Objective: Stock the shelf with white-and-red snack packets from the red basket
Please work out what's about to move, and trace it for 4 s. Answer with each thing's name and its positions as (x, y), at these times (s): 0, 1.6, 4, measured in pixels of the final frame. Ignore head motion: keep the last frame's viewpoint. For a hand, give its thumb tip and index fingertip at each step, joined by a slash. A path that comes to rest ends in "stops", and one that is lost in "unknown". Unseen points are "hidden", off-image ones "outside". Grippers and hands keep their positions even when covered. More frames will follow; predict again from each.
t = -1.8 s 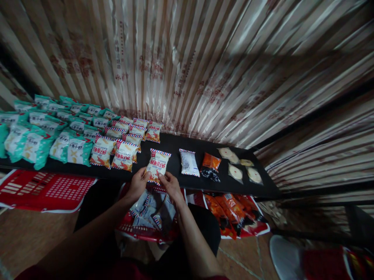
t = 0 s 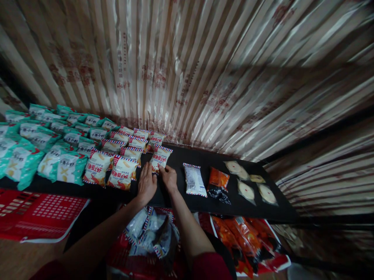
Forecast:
white-and-red snack packet: (160, 159) (153, 148) (151, 154)
left hand: (153, 175)/(152, 164) (152, 169)/(152, 158) (157, 243)/(155, 241)
right hand: (161, 166)/(159, 167) (155, 156)/(158, 150) (162, 238)/(166, 227)

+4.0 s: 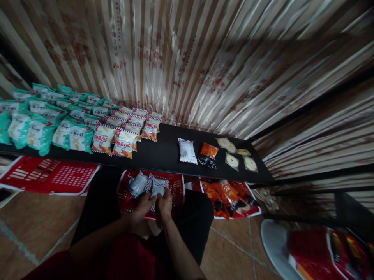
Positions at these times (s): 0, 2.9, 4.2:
left hand: (157, 196)/(155, 196) (147, 211)/(149, 190) (144, 200)/(148, 190)

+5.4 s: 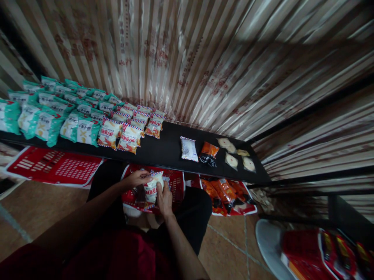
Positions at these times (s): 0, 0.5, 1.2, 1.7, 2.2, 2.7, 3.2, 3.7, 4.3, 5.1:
white-and-red snack packet: (153, 187) (155, 179) (156, 167) (157, 159) (160, 151) (158, 144) (158, 139) (157, 134) (155, 131) (153, 131)
left hand: (152, 180)/(153, 179) (155, 176)/(155, 173) (152, 167)/(152, 166) (153, 158)/(153, 159) (152, 157)/(152, 151) (151, 155)/(152, 146) (152, 148)/(152, 141) (153, 143)/(151, 136) stops
right hand: (159, 183)/(158, 184) (163, 176)/(161, 179) (164, 165)/(158, 168) (156, 165)/(157, 162) (157, 158)/(159, 156) (157, 150)/(159, 147) (155, 145)/(158, 142) (153, 140)/(157, 136) stops

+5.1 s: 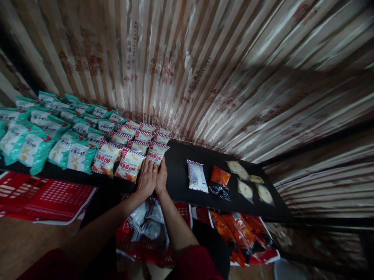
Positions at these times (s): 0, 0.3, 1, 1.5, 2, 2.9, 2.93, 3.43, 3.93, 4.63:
left hand: (155, 169)/(153, 160) (156, 172)/(154, 163) (158, 201)/(164, 194) (161, 221)/(165, 216) (150, 224)/(152, 213) (147, 222)/(151, 213) (147, 222)/(151, 213) (144, 226)/(152, 217) (144, 236)/(152, 224) (149, 238)/(156, 226)
right hand: (156, 165)/(162, 156) (157, 168)/(163, 159) (161, 194)/(160, 183) (164, 217)/(160, 208) (168, 215)/(170, 211) (169, 213)/(169, 217) (169, 213)/(169, 217) (169, 216)/(169, 215) (167, 218)/(166, 216) (164, 219)/(161, 223)

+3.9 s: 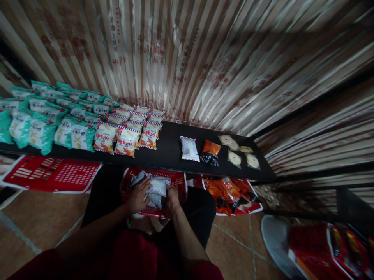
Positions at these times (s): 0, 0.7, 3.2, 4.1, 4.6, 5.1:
white-and-red snack packet: hidden hidden (158, 189) (153, 185) (157, 169) (159, 166)
left hand: (146, 197)/(153, 188) (150, 197)/(156, 189) (158, 181)/(158, 177) (153, 177)/(154, 175) (151, 174)/(153, 172) (155, 170)/(154, 170)

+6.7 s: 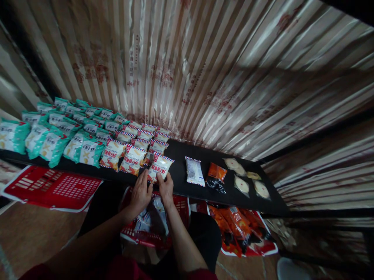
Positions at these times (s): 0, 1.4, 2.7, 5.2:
white-and-red snack packet: (159, 169) (154, 162) (152, 160) (151, 162)
left hand: (151, 184)/(149, 171) (148, 188)/(150, 172) (147, 186)/(150, 171) (138, 205)/(138, 197)
right hand: (159, 173)/(159, 173) (155, 169)/(162, 162) (154, 170)/(161, 161) (150, 202)/(150, 201)

